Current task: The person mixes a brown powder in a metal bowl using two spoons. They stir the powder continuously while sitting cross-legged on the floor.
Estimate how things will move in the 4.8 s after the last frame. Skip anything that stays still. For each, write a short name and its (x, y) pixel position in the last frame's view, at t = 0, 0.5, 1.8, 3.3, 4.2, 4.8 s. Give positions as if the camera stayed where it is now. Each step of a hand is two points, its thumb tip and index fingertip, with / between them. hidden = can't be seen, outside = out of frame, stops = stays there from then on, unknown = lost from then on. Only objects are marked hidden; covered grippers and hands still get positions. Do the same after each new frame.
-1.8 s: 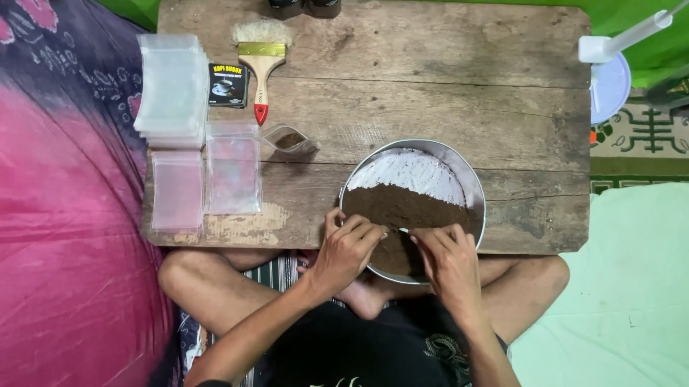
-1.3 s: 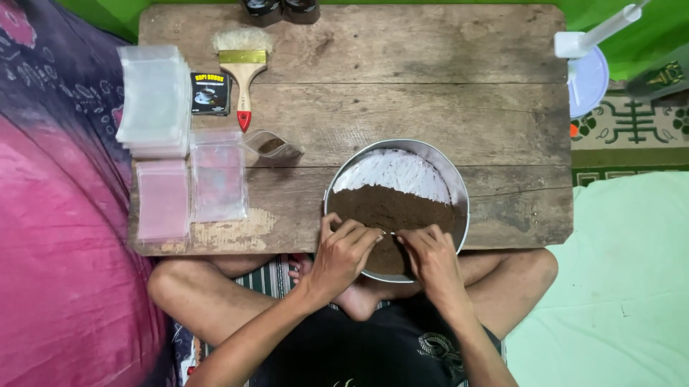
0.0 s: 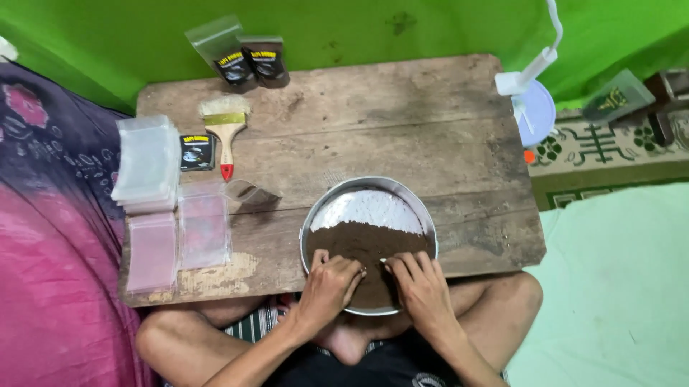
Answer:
small metal spoon: (362, 272) (360, 264) (348, 241) (352, 247) (343, 228) (355, 240)
small metal spoon: (384, 261) (384, 259) (379, 237) (376, 253) (370, 230) (371, 248)
left hand: (360, 273)/(359, 272) (354, 267)/(357, 258) (347, 250)/(351, 247) (348, 257)/(351, 252) (335, 236)/(339, 223) (347, 257)/(355, 245)
right hand: (394, 275)/(389, 257) (395, 267)/(392, 251) (389, 245)/(383, 239) (392, 269)/(377, 259) (386, 249)/(378, 229) (386, 269)/(377, 252)

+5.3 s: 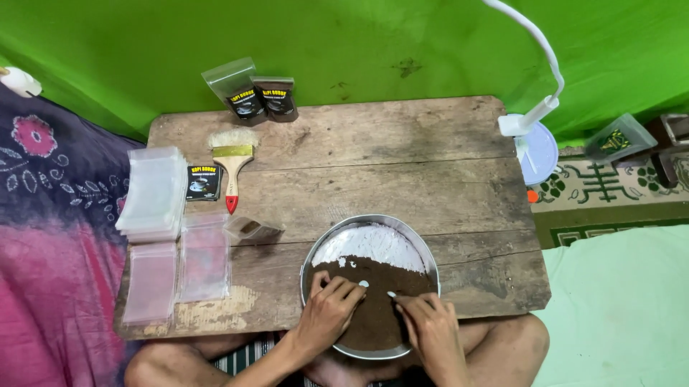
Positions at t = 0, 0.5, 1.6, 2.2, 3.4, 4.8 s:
small metal spoon: (363, 284) (364, 299) (363, 304) (351, 295) (371, 288) (359, 266)
small metal spoon: (392, 295) (381, 306) (385, 313) (395, 309) (419, 281) (410, 265)
left hand: (357, 298)/(363, 287) (357, 309)/(361, 299) (355, 318)/(362, 306) (341, 305)/(346, 298) (364, 297)/(367, 295) (355, 275)/(354, 272)
right hand: (402, 314)/(398, 299) (389, 318)/(386, 306) (392, 328)/(386, 313) (407, 320)/(404, 308) (423, 294)/(420, 291) (412, 272)/(410, 269)

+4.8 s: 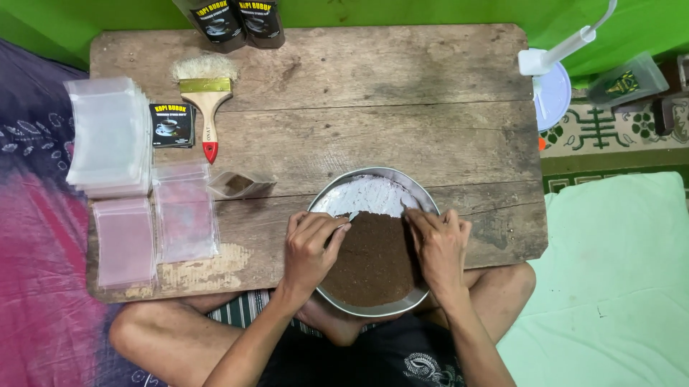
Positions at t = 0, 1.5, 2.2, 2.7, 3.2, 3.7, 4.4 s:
small metal spoon: (352, 216) (353, 255) (364, 266) (350, 270) (362, 272) (352, 276) (353, 282)
small metal spoon: (407, 212) (387, 259) (375, 268) (404, 265) (381, 277) (390, 271) (389, 279)
left hand: (348, 226)/(347, 222) (347, 268)/(351, 259) (353, 277)/(360, 267) (346, 273)/(348, 266) (358, 281)/(358, 274) (349, 283)/(351, 276) (346, 292)/(350, 282)
right hand: (408, 220)/(406, 215) (395, 275)/(393, 260) (383, 277)/(380, 271) (408, 277)/(408, 265) (385, 285)/(382, 271) (404, 284)/(398, 271) (399, 296)/(394, 280)

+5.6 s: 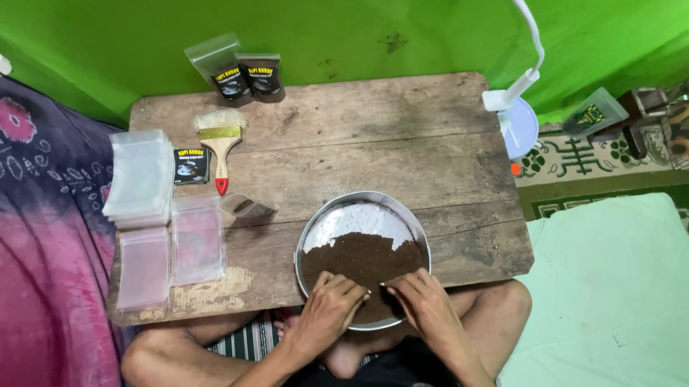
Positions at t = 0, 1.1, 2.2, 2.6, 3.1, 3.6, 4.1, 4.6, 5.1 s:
small metal spoon: (367, 292) (388, 291) (350, 289) (333, 284) (324, 287) (327, 261) (344, 266) (358, 270) (363, 271)
small metal spoon: (383, 285) (400, 279) (369, 282) (355, 289) (342, 291) (402, 256) (387, 269) (383, 275) (404, 267)
left hand: (363, 296)/(363, 292) (386, 290)/(382, 289) (345, 294)/(347, 289) (330, 289)/(330, 278) (324, 287)/(322, 284) (325, 266)/(326, 264) (345, 272)/(343, 271) (354, 277)/(355, 270) (360, 283)/(363, 273)
right hand: (393, 294)/(388, 286) (408, 289)/(404, 277) (379, 292)/(374, 283) (364, 298)/(360, 287) (349, 295)/(346, 285) (411, 259)/(410, 257) (396, 277)/(392, 274) (388, 278)/(389, 271) (408, 277)/(409, 264)

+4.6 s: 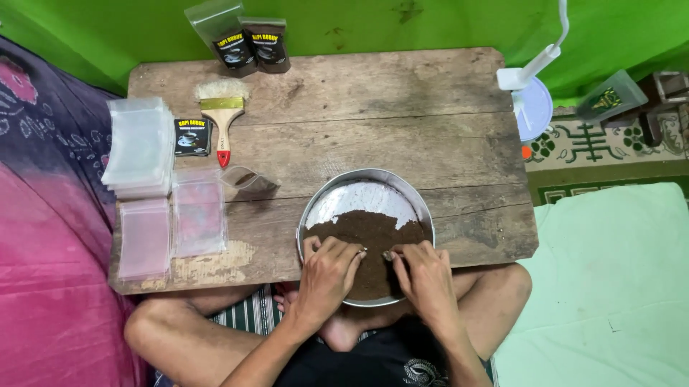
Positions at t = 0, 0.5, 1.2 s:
small metal spoon: (389, 255) (410, 248) (396, 257)
right hand: (394, 258)/(395, 252) (414, 258)/(416, 245) (405, 263)/(402, 254)

